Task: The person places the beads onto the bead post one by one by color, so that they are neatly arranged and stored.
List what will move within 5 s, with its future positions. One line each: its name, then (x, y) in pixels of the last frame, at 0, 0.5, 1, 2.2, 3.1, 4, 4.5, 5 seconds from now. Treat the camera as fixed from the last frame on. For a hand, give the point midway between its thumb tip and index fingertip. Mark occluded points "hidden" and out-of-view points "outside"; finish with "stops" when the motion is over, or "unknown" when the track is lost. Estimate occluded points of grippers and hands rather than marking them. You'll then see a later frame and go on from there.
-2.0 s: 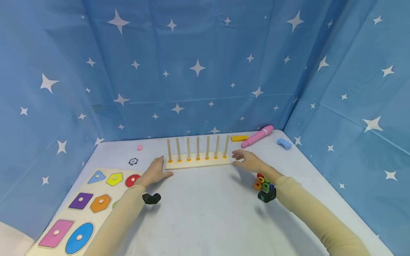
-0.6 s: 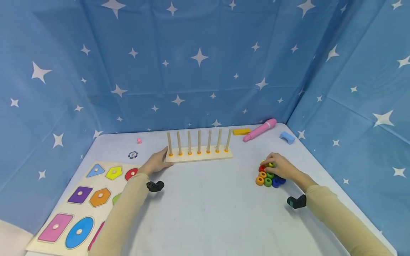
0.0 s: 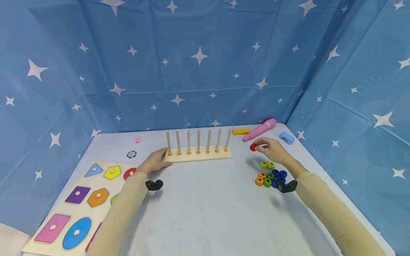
red bead: (253, 147) (199, 125) (167, 131) (170, 153) stops
yellow bead: (264, 164) (264, 164) (264, 164) (264, 164) (264, 163) (219, 124) (184, 128) (178, 130)
right hand: (257, 144) (203, 125) (170, 129) (241, 123) (267, 164) (221, 125) (185, 129) (179, 131)

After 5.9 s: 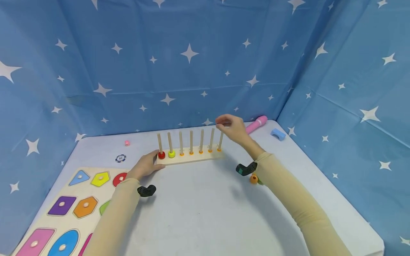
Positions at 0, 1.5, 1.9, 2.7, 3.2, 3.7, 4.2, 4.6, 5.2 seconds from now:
yellow bead: hidden (258, 150) (239, 131) (178, 126) (168, 130) (171, 151) stops
right hand: (220, 123) (260, 149) (241, 130) (179, 124) (168, 129) (167, 129) (200, 120) (240, 130) (270, 159)

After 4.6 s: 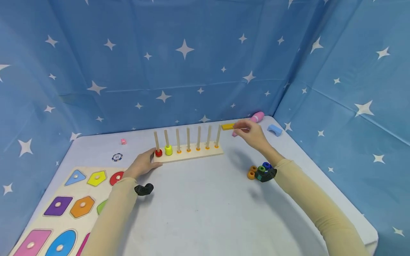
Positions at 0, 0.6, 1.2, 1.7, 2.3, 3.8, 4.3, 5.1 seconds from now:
orange bead: (253, 169) (253, 169) (253, 169) (255, 167) (242, 146) (177, 129) (179, 151) (179, 151)
right hand: (237, 127) (267, 155) (257, 167) (258, 165) (246, 144) (180, 127) (183, 125) (232, 140)

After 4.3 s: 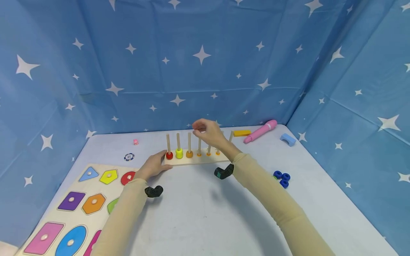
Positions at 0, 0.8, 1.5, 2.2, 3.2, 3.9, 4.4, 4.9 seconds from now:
orange bead: (262, 184) (262, 184) (262, 185) (261, 183) (217, 138) (189, 132) (192, 152) (192, 152)
right hand: (196, 129) (245, 147) (261, 181) (263, 183) (220, 136) (191, 130) (192, 130) (208, 127)

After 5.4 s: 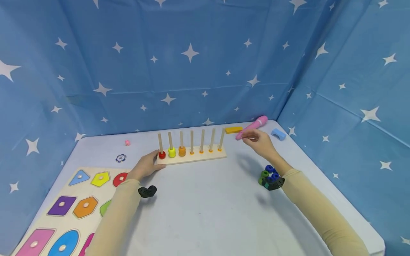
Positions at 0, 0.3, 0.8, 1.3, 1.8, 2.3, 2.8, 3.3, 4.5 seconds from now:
green bead: (265, 174) (265, 174) (264, 174) (262, 171) (237, 142) (206, 126) (192, 128) (191, 152) (191, 152)
right hand: (247, 138) (261, 156) (265, 171) (263, 169) (238, 140) (207, 125) (191, 126) (193, 126) (251, 168)

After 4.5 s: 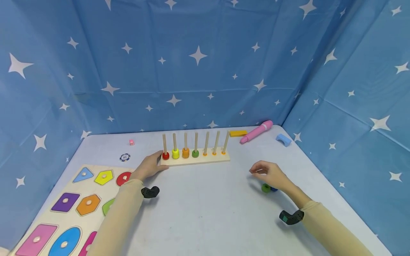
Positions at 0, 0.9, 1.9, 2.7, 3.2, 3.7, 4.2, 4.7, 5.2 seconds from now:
green bead: (266, 188) (265, 186) (224, 143) (197, 131) (196, 151) stops
right hand: (255, 173) (265, 187) (226, 142) (198, 129) (203, 130) (227, 135) (266, 155) (282, 171) (277, 171)

